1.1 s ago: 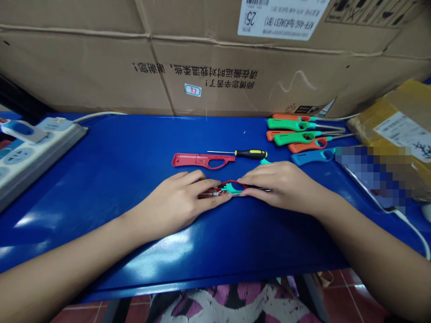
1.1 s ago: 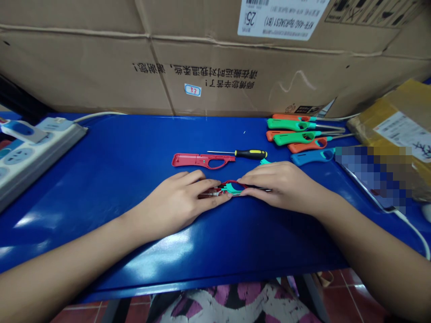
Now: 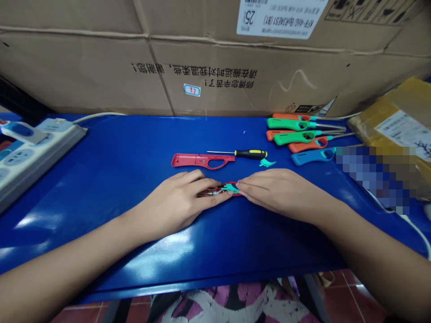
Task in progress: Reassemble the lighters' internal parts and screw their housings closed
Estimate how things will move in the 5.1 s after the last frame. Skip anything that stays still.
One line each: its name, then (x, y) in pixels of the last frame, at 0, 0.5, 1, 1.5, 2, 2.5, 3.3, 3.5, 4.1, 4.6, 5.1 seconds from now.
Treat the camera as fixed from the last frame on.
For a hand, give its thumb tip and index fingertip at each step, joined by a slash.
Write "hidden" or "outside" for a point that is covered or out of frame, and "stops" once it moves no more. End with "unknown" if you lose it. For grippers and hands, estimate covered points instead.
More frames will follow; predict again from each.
red lighter housing cover: (202, 161) (202, 161) (202, 161) (202, 161) (202, 161) (202, 161) (202, 161) (202, 161) (201, 160) (210, 162) (226, 177)
left hand: (213, 201)/(233, 193) (211, 203)/(232, 196) (212, 203)/(231, 196) (214, 201)/(231, 190) (214, 201)/(232, 191) (213, 203)/(230, 195) (212, 200)/(230, 190) (210, 200)/(232, 191) (195, 167)/(197, 147) (194, 167)/(200, 165) (204, 168)/(206, 176)
right hand: (247, 192)/(236, 190) (248, 188)/(239, 187) (246, 193)/(247, 190) (240, 189)/(239, 184) (236, 191)/(237, 181) (236, 190)/(234, 181) (251, 182)/(242, 176) (249, 187)/(245, 180) (247, 170)/(245, 171) (246, 172)/(240, 143) (243, 185)/(235, 165)

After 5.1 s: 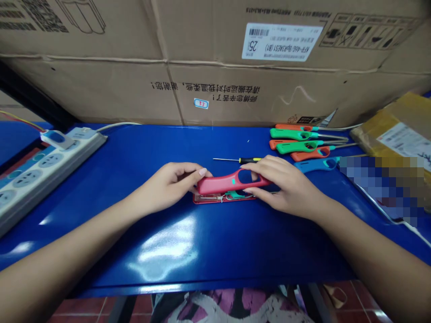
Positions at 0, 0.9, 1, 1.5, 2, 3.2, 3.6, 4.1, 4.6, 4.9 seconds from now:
red lighter housing cover: (231, 182) (227, 193) (227, 193) (226, 193) (230, 193) (230, 196) stops
left hand: (211, 173)/(213, 181) (209, 205)/(217, 193) (211, 205)/(217, 192) (211, 204)/(216, 191) (215, 204)/(220, 191) (215, 208)/(218, 197) (215, 206)/(220, 195) (215, 207)/(220, 195) (211, 207)/(219, 197) (214, 210)/(218, 197)
right hand: (247, 190)/(240, 171) (240, 202)/(234, 189) (240, 200)/(232, 187) (241, 199)/(232, 186) (244, 199)/(234, 186) (244, 203)/(237, 189) (242, 207)/(239, 190) (243, 200)/(239, 191) (246, 206)/(241, 193) (244, 206)/(239, 192)

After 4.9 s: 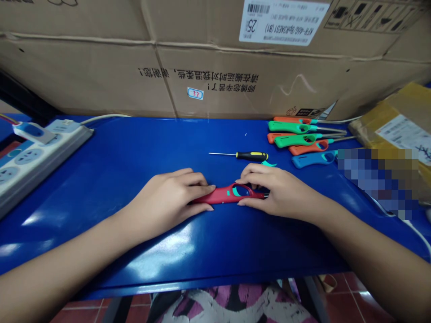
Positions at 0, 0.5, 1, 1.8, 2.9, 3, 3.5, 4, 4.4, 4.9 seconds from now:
red lighter body with metal nozzle: (227, 197) (226, 195) (225, 185) (226, 181) (225, 182) (224, 181) (216, 184) (223, 190) stops
red lighter housing cover: (227, 194) (226, 191) (225, 181) (226, 179) (225, 185) (224, 184) (215, 181) (223, 187) stops
small teal plastic trigger piece: (269, 164) (269, 164) (269, 164) (269, 164) (269, 164) (269, 164) (267, 164) (265, 162) (260, 167) (255, 170)
left hand: (210, 207)/(214, 193) (218, 205)/(223, 193) (213, 193)/(220, 187) (217, 182)/(222, 173) (210, 190)/(217, 182) (209, 187)/(215, 182) (204, 177)/(196, 190) (211, 192)/(211, 180) (211, 198)/(218, 185) (212, 196)/(218, 185)
right hand: (241, 202)/(236, 188) (237, 195)/(231, 188) (247, 184)/(244, 181) (238, 188)/(227, 173) (244, 190)/(239, 185) (246, 188)/(245, 185) (267, 162)/(267, 161) (266, 166)/(269, 165) (261, 170)/(261, 169) (253, 173)/(257, 170)

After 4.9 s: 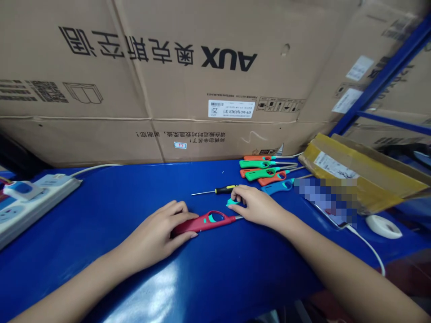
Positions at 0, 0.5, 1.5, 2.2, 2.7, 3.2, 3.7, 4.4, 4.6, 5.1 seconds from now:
red lighter body with metal nozzle: (205, 223) (205, 223) (207, 224) (206, 222) (207, 221) (207, 221) (207, 221) (205, 223) (205, 223) (213, 210)
red lighter housing cover: (205, 221) (205, 220) (206, 221) (206, 219) hidden hidden hidden (206, 220) (206, 220) (213, 207)
green utility lighter: (264, 173) (264, 173) (259, 175) (229, 189) (227, 210) (217, 226) (216, 214) (197, 189) (197, 190) (178, 184)
left hand: (196, 232)/(202, 221) (197, 232)/(202, 220) (196, 232)/(202, 221) (196, 231)/(204, 219) (204, 236)/(203, 213) (206, 244)/(213, 218) (202, 236)/(205, 208) (187, 212)/(183, 187) (188, 214)/(184, 189) (176, 196)/(169, 180)
right hand: (231, 205)/(234, 203) (231, 206)/(234, 204) (266, 173)/(261, 173) (239, 183)/(233, 182) (242, 195)/(231, 193) (238, 216)/(221, 210) (232, 203)/(224, 198) (226, 228)/(224, 214) (221, 231)/(213, 214) (226, 211)/(222, 199)

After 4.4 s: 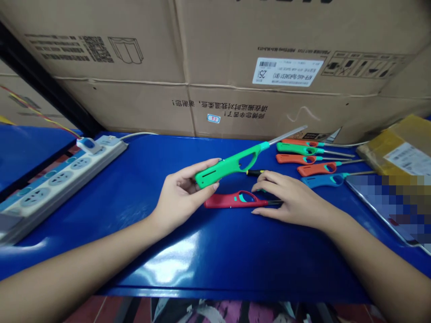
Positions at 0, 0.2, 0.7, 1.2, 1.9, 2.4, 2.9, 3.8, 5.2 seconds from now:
red lighter body with metal nozzle: (236, 201) (235, 201) (245, 190) (235, 209) (236, 209) (236, 207) (240, 209) stops
red lighter housing cover: (236, 198) (235, 198) (245, 187) (235, 207) (236, 207) (236, 204) (240, 206) stops
green utility lighter: (234, 164) (234, 166) (212, 157) (203, 156) stops
black and yellow screwdriver: (255, 172) (255, 172) (255, 172) (255, 172) (280, 156) (291, 151) (280, 166) (271, 169) (258, 179)
left hand: (222, 187)/(218, 161) (222, 188)/(219, 163) (210, 169)/(202, 152) (199, 163)/(194, 153) (220, 201)/(225, 191) (219, 215)/(226, 207) (232, 193)/(233, 179) (221, 196)/(230, 182) (226, 202)/(235, 186)
right hand: (256, 210)/(255, 195) (249, 212)/(243, 193) (258, 193)/(254, 180) (247, 210)/(244, 195) (290, 154)/(286, 156) (303, 145)/(299, 149) (304, 145)/(289, 155) (298, 139)/(279, 157) (270, 160)/(268, 164)

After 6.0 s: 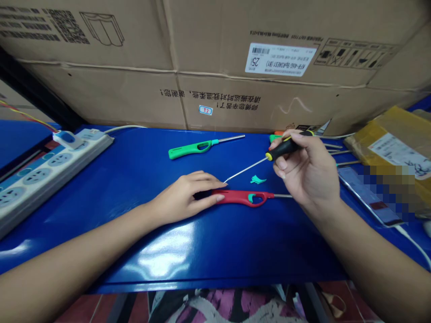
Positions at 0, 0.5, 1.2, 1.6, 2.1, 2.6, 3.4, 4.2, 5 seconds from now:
black and yellow screwdriver: (277, 152) (260, 179) (255, 185) (252, 180) (247, 178) (236, 176) (239, 176) (240, 182) (233, 175)
left hand: (222, 200)/(231, 186) (230, 215)/(233, 196) (231, 215)/(233, 197) (231, 217)/(234, 197) stops
right hand: (291, 131)/(287, 137) (252, 173)/(258, 163) (245, 186)/(247, 173) (240, 186)/(244, 156) (240, 187)/(233, 153) (242, 174)/(215, 144) (227, 181)/(216, 154) (238, 178)/(223, 164) (238, 177)/(213, 148)

